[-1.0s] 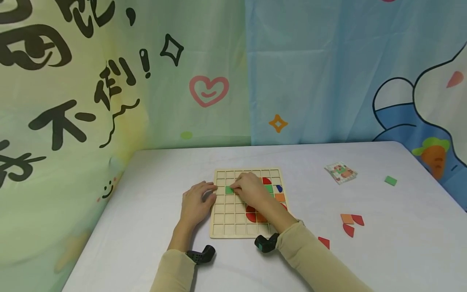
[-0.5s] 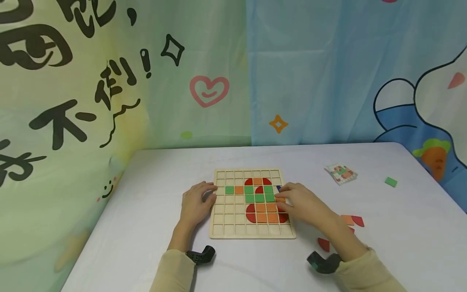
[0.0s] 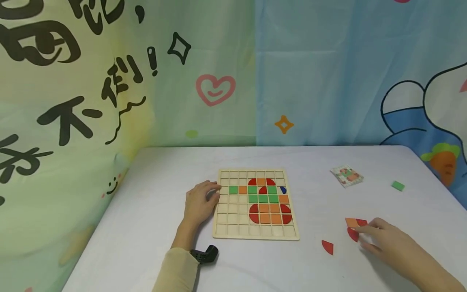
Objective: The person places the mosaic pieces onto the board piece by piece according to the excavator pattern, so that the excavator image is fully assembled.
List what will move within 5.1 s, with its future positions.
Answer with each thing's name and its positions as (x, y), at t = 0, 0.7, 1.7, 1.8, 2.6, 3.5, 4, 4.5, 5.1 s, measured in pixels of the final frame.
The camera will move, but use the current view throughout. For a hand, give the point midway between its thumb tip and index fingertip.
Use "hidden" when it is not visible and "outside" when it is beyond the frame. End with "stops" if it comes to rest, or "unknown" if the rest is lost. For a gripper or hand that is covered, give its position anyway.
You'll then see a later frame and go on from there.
red quarter-circle tile: (353, 234) (353, 235) (340, 226) (336, 223) (245, 190) (224, 188) stops
right hand: (358, 238) (355, 239) (340, 227) (334, 222) (248, 187) (231, 185) (231, 185) (232, 187) (242, 180)

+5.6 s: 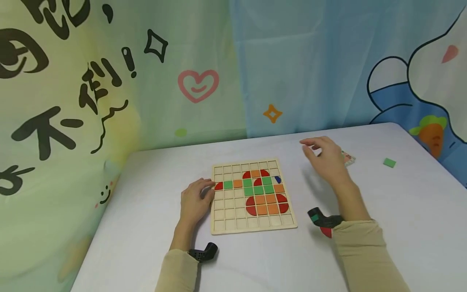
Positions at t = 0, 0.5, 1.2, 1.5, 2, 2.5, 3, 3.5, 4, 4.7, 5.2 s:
green square tile: (390, 163) (390, 163) (388, 163) (387, 160) (306, 153) (232, 180) (224, 194) (218, 196) stops
right hand: (307, 146) (399, 156) (392, 161) (391, 156) (311, 151) (238, 180) (234, 196) (225, 194) (225, 196) (225, 195) (236, 187)

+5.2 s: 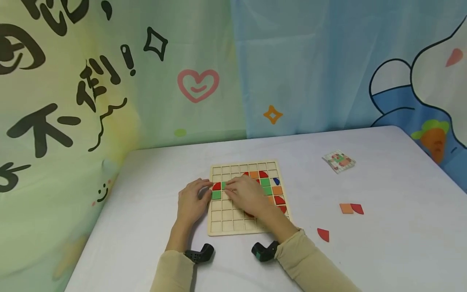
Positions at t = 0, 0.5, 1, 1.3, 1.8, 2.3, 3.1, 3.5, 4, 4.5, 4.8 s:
orange square tile: (346, 208) (346, 208) (343, 207) (322, 201) (304, 190) (297, 183) (222, 198) (217, 204) stops
right hand: (234, 188) (336, 177) (349, 198) (328, 194) (305, 188) (300, 183) (228, 197) (224, 204) stops

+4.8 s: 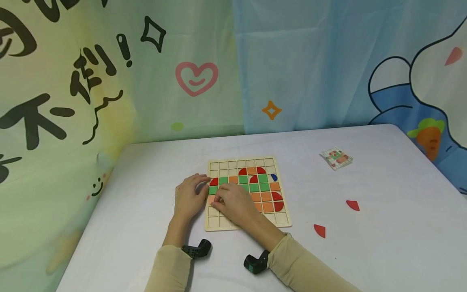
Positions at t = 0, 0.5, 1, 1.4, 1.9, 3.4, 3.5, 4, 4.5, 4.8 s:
red quarter-circle tile: (320, 230) (320, 230) (321, 230) (321, 230) (302, 206) (291, 195) stops
right hand: (220, 202) (229, 197) (289, 187) (306, 203) (298, 190) (297, 190) (297, 192) (296, 194) (294, 193) (294, 190)

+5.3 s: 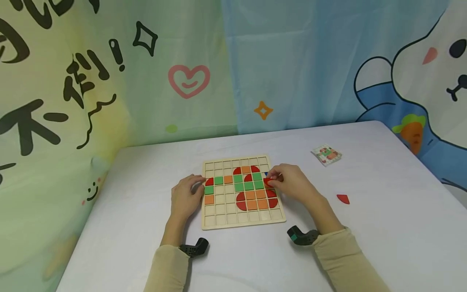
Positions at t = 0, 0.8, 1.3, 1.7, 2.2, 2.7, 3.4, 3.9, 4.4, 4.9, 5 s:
red quarter-circle tile: (269, 181) (211, 204) (210, 209) stops
red quarter-circle tile: (344, 199) (344, 199) (344, 199) (344, 199) (344, 199) (344, 199) (344, 199) (344, 199) (322, 186) (296, 184) (295, 184)
right hand: (272, 181) (218, 200) (216, 205) (216, 206) (216, 207) (217, 209) (297, 181) (336, 192) (321, 187) (298, 186) (297, 185)

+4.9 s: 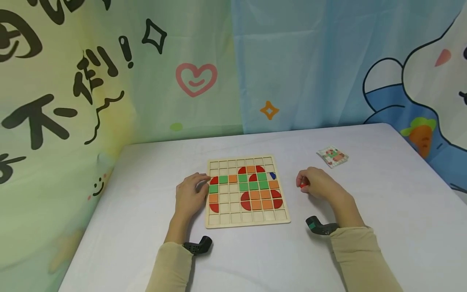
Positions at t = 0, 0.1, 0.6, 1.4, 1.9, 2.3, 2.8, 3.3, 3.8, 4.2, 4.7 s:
red quarter-circle tile: (302, 186) (301, 186) (287, 169) (239, 190) (223, 205) (223, 207) (223, 208) (222, 207) stops
right hand: (303, 187) (303, 187) (287, 170) (241, 185) (228, 201) stops

